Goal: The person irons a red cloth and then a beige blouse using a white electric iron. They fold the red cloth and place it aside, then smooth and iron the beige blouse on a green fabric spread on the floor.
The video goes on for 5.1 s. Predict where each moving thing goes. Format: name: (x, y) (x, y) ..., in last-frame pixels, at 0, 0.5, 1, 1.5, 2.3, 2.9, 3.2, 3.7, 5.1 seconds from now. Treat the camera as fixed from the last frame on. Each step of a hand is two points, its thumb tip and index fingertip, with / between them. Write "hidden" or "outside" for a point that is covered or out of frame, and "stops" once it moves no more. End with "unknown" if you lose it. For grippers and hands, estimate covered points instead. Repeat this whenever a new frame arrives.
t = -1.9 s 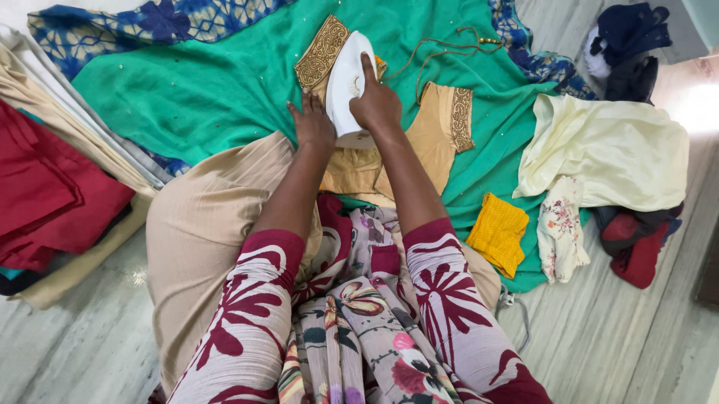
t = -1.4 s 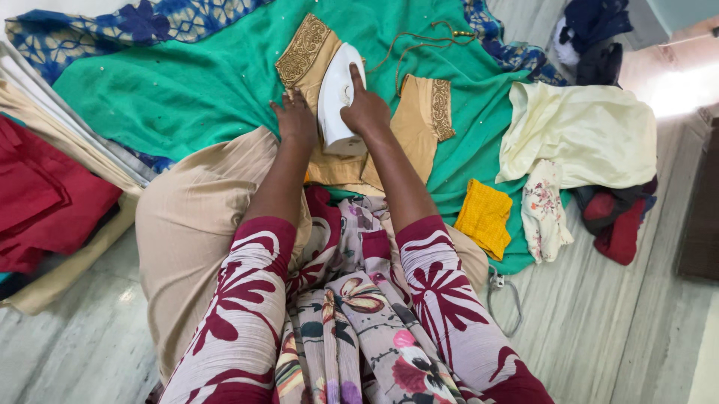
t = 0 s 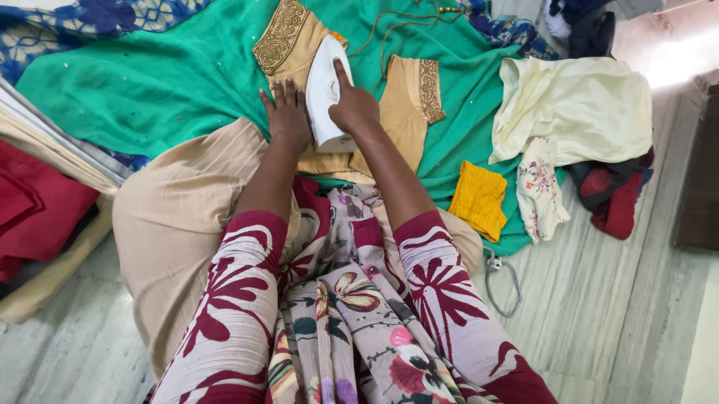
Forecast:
white electric iron: (327, 92) (346, 138) (447, 161) (397, 205) (581, 290) outside (543, 333) (512, 325) (539, 352)
beige blouse with orange trim: (365, 118) (365, 118) (365, 118) (365, 118) (365, 118) (365, 118) (365, 118) (365, 118) (361, 152)
left hand: (302, 117)/(296, 89) (302, 167)/(294, 136) (297, 158)/(293, 151) (301, 176)/(300, 163) (302, 202)/(315, 178) (301, 201)/(314, 173) (294, 205)/(304, 175) (302, 202)/(295, 156) (337, 160)/(319, 128)
right hand: (340, 110)/(338, 55) (364, 146)/(351, 99) (450, 175)/(459, 148) (396, 195)/(386, 171) (539, 292)/(564, 289) outside (498, 334)/(514, 336) (462, 321)/(475, 319) (391, 200)/(425, 188)

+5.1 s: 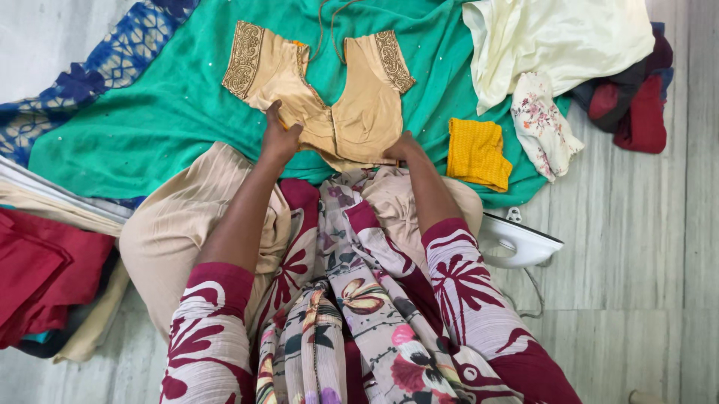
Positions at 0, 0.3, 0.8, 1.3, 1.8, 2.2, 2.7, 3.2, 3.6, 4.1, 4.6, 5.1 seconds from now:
beige blouse with orange trim: (326, 112) (329, 111) (294, 82) (319, 88) (388, 26) (409, 18) (351, 11) (270, 0) outside (347, 80) (348, 84) (355, 90)
left hand: (301, 125)/(277, 100) (307, 120)/(282, 97) (319, 136)/(296, 94) (328, 109)/(304, 66) (351, 106)/(313, 52) (344, 93)/(319, 62) unknown
right hand: (381, 153)/(413, 132) (384, 112)/(388, 95) (323, 140)/(323, 112) (360, 96)/(342, 79) outside outside unknown

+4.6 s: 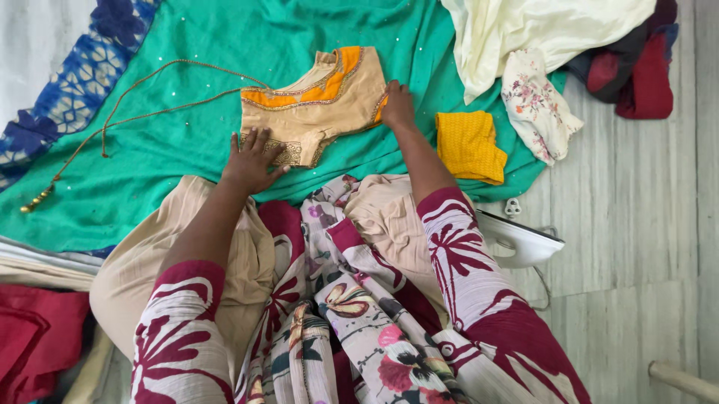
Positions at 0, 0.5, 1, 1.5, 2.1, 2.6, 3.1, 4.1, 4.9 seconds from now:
white electric iron: (517, 242) (517, 242) (505, 241) (497, 159) (309, 125) (303, 121) (329, 115) (344, 116) (355, 87)
left hand: (287, 167)/(283, 143) (278, 167)/(278, 143) (277, 166)/(276, 145) (284, 175)/(279, 154) (286, 183)/(274, 156) (282, 181)/(278, 156) (283, 178)/(278, 151) stops
right hand: (387, 101)/(390, 81) (547, 242)/(572, 232) (482, 261)/(502, 248) (508, 186)/(512, 169) (326, 127)/(321, 93) (325, 132)/(317, 102) (340, 129)/(337, 98) (355, 129)/(360, 94) (365, 103)/(373, 74)

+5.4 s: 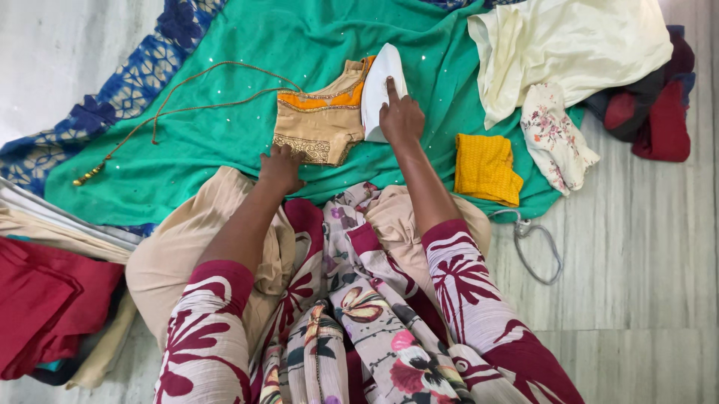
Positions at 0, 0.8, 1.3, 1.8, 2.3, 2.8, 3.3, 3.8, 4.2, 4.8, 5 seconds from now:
right hand: (384, 108)/(391, 79) (387, 121)/(400, 93) (385, 113)/(396, 83) (399, 112)/(405, 82) (403, 111)/(413, 81) (399, 113)/(410, 84) (393, 118)/(405, 89) (386, 119)/(403, 91) (382, 112)/(402, 80) (395, 106)/(411, 72) (391, 112)/(404, 78)

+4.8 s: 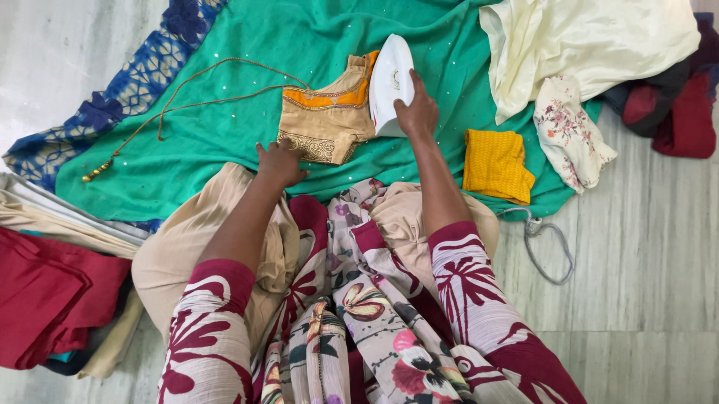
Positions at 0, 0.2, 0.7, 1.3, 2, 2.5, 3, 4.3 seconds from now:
white electric iron: (392, 85) (385, 88) (351, 95) (356, 102) (320, 135) (324, 132) (326, 126) (344, 129)
left hand: (307, 174)/(302, 152) (304, 176)/(297, 158) (305, 176)/(296, 155) (298, 164)/(291, 151) (287, 158)/(282, 140) (292, 162)/(283, 141) (296, 163)/(282, 142) (291, 169)/(280, 142)
right hand: (398, 103)/(414, 69) (394, 110)/(407, 75) (365, 120)/(372, 83) (370, 124)/(371, 91) (343, 159)/(332, 123) (344, 155)/(335, 119) (345, 150)/(336, 112) (362, 148)/(361, 112)

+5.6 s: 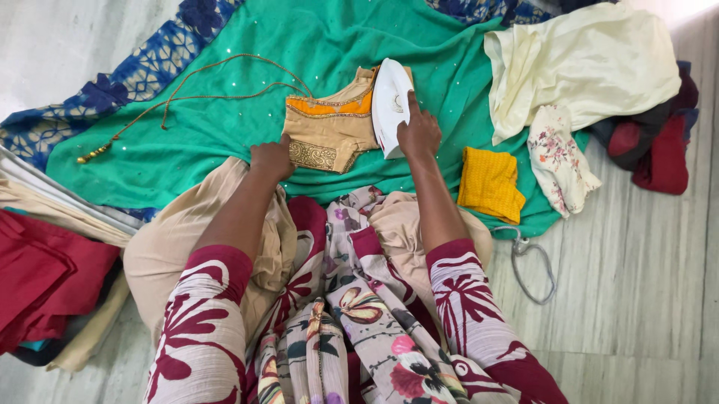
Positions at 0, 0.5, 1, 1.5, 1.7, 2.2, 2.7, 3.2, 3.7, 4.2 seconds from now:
white electric iron: (392, 107) (401, 110) (405, 114) (410, 124) (413, 128) (598, 270) (611, 329) (514, 263) (507, 270) (523, 261)
left hand: (295, 166)/(283, 139) (296, 167)/(285, 140) (296, 169)/(286, 142) (297, 171)/(287, 144) (295, 173)/(285, 146) (297, 180)/(291, 155) (295, 184)/(291, 160) (286, 187)/(279, 167) (287, 167)/(270, 140) (292, 147)/(276, 142)
right hand: (404, 123)/(413, 90) (410, 125)/(420, 94) (413, 129)/(428, 96) (410, 126)/(434, 106) (421, 134)/(446, 114) (597, 306)/(617, 295) (574, 349)/(602, 351) (492, 282)/(510, 278) (479, 285)/(500, 284) (500, 265)/(535, 261)

